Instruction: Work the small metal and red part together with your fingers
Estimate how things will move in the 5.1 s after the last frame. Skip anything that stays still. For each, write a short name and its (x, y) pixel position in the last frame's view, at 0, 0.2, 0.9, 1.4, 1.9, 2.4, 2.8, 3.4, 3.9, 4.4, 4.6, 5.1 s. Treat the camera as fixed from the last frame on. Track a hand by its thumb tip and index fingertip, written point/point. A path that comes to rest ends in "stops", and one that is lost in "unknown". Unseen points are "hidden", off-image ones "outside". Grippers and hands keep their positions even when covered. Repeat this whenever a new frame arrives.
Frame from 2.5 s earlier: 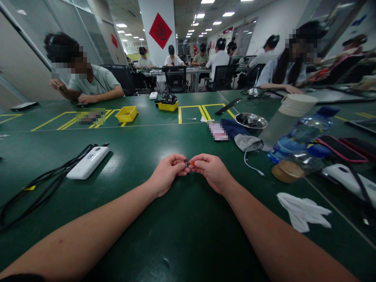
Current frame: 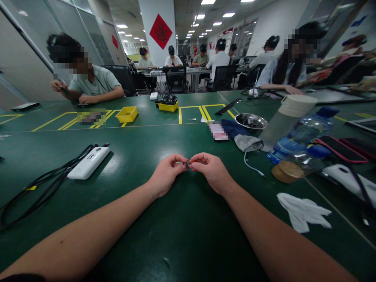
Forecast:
small metal and red part: (188, 164) (189, 164) (189, 166) (190, 166) (184, 164) hidden hidden hidden hidden (193, 172) (192, 169) (191, 170)
left hand: (188, 167)/(188, 162) (189, 166)/(188, 161) (189, 166)/(190, 162) (188, 163)/(193, 159) (183, 158)/(184, 160) (187, 169)/(184, 173) (161, 174)/(162, 177) (79, 165)/(95, 160) (112, 147)/(123, 146) (186, 169)/(191, 156) (183, 178)/(193, 163) (190, 173)/(191, 170)
right hand: (192, 165)/(192, 161) (191, 166)/(191, 161) (191, 169)/(191, 166) (188, 171)/(183, 163) (187, 169)/(186, 156) (188, 168)/(185, 160) (189, 169)/(185, 162) (187, 171)/(184, 171) (187, 171)/(185, 172) (201, 169)/(193, 163) (198, 172)/(191, 166) (194, 167)/(191, 166)

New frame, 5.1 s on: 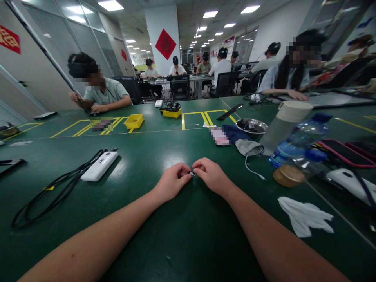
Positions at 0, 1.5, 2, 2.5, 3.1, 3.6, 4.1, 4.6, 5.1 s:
left hand: (192, 176)/(193, 174) (183, 172)/(186, 162) (185, 165)/(187, 163) (187, 168)/(188, 164) (189, 170)/(191, 163) (190, 173)/(191, 163) stops

